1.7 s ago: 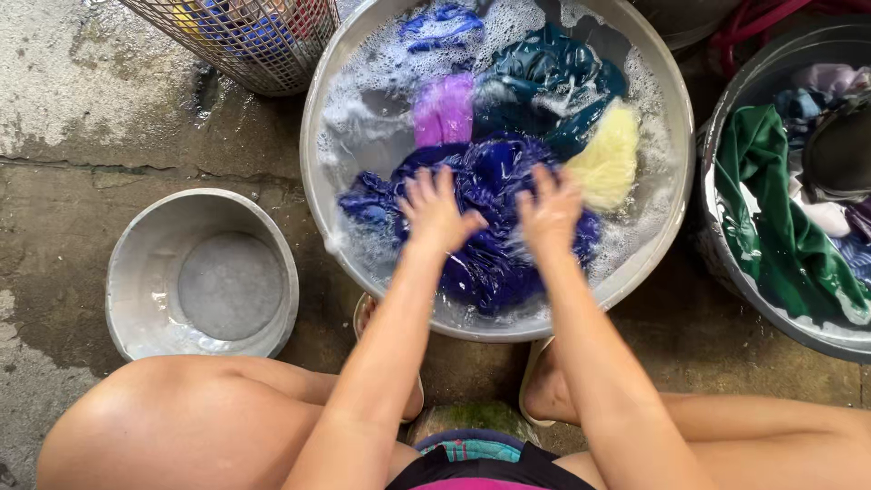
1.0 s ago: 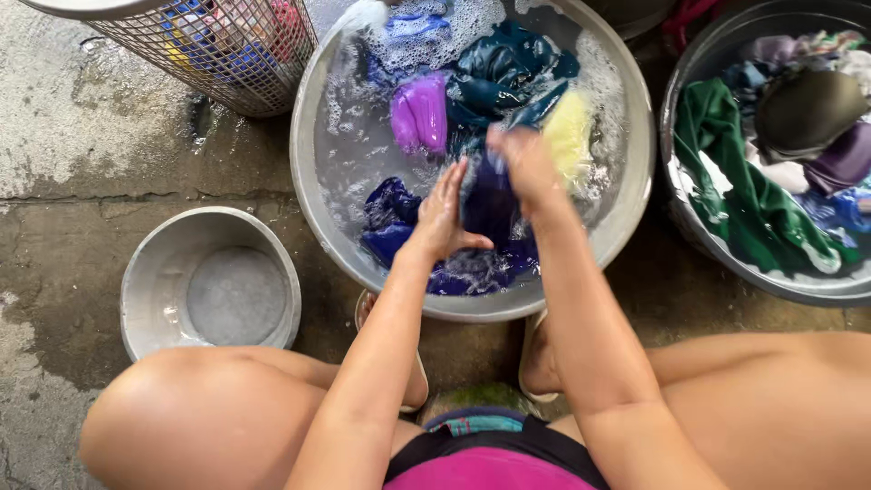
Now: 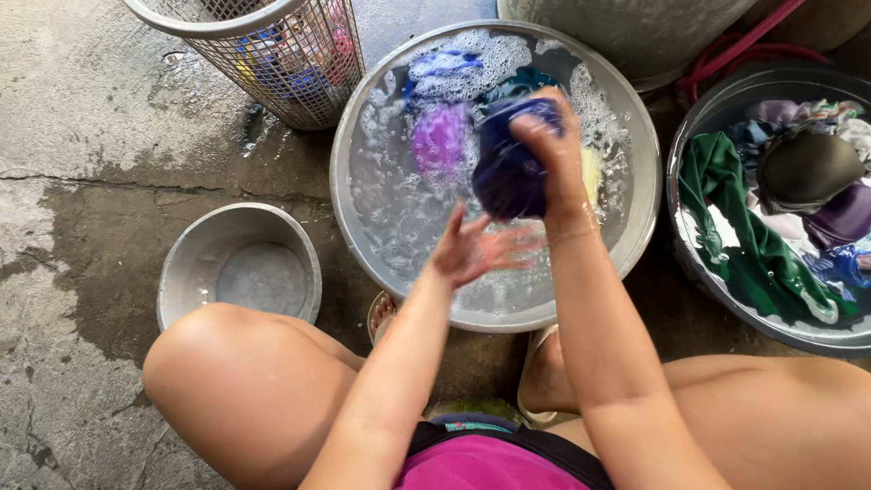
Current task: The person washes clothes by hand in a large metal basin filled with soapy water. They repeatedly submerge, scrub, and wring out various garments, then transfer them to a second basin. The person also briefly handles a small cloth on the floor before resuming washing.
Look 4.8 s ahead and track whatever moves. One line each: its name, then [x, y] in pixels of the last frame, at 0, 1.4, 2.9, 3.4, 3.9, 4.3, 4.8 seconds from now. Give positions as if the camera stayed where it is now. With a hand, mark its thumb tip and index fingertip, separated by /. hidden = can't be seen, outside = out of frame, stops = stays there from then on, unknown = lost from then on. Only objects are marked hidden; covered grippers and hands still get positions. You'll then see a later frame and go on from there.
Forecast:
navy blue garment: [514, 157] outside [263, 12] stops
purple garment: [438, 139] [438, 139] [429, 149] [479, 218] [481, 219] [472, 217] [495, 198]
left hand: [457, 207]/[512, 204] outside [405, 164]/[397, 149] [433, 189]/[421, 193] [461, 203]/[482, 209] [436, 209]/[418, 216] [501, 261]/[474, 197]
right hand: [522, 119]/[524, 97] outside [450, 181]/[449, 166] [534, 215]/[538, 215] [451, 232]/[449, 234] [509, 189]/[533, 189] [501, 164]/[498, 161]

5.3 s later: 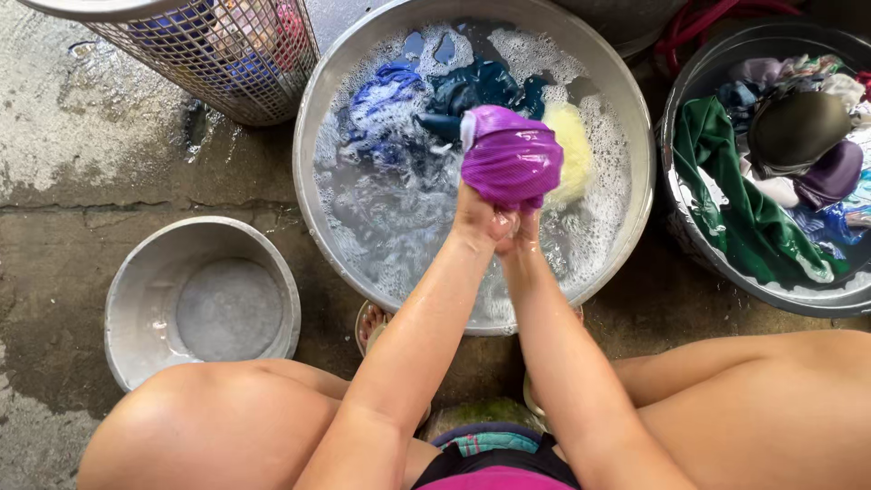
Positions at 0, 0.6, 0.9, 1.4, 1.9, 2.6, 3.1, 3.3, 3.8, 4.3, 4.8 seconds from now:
purple garment: [510, 159] [495, 174] [475, 212] [464, 176] [203, 12] stops
dark teal garment: [479, 93] [479, 93] [479, 93] [479, 93] [479, 93] [451, 178] [460, 175] [455, 182] [488, 177] [478, 113] [475, 191]
left hand: [479, 147]/[501, 137] [425, 131]/[467, 126] [480, 185]/[484, 193] [468, 143]/[469, 147] outside [443, 200]/[441, 176] [417, 176]/[391, 147] [441, 233]/[410, 198] [510, 82]/[498, 78] unknown
right hand: [536, 172]/[513, 158] [534, 152]/[525, 145] [475, 172]/[460, 179] [486, 149]/[467, 153] outside [503, 168]/[496, 163] [530, 159]/[564, 134] [476, 211]/[494, 183] [489, 208]/[490, 150] [584, 111]/[568, 94] [498, 200]/[507, 175]

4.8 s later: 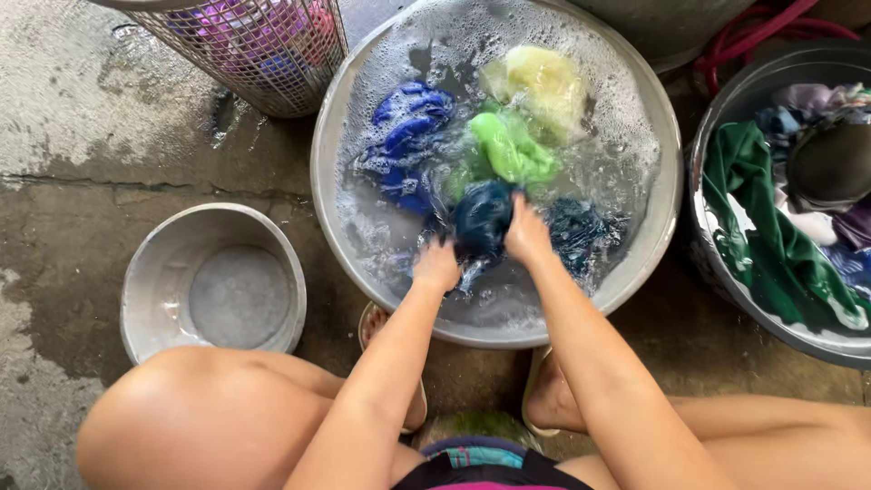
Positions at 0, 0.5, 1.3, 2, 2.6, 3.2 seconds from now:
dark teal garment: [490, 222] [508, 140] [520, 159] [568, 256] outside hidden
left hand: [462, 265]/[450, 224] [521, 198]/[498, 156] [462, 182]/[517, 181] [606, 286]/[605, 270] outside [409, 175]/[395, 152]
right hand: [510, 227]/[521, 202] [542, 158]/[528, 98] [540, 127]/[547, 92] [511, 213]/[506, 214] outside [438, 230]/[443, 216]

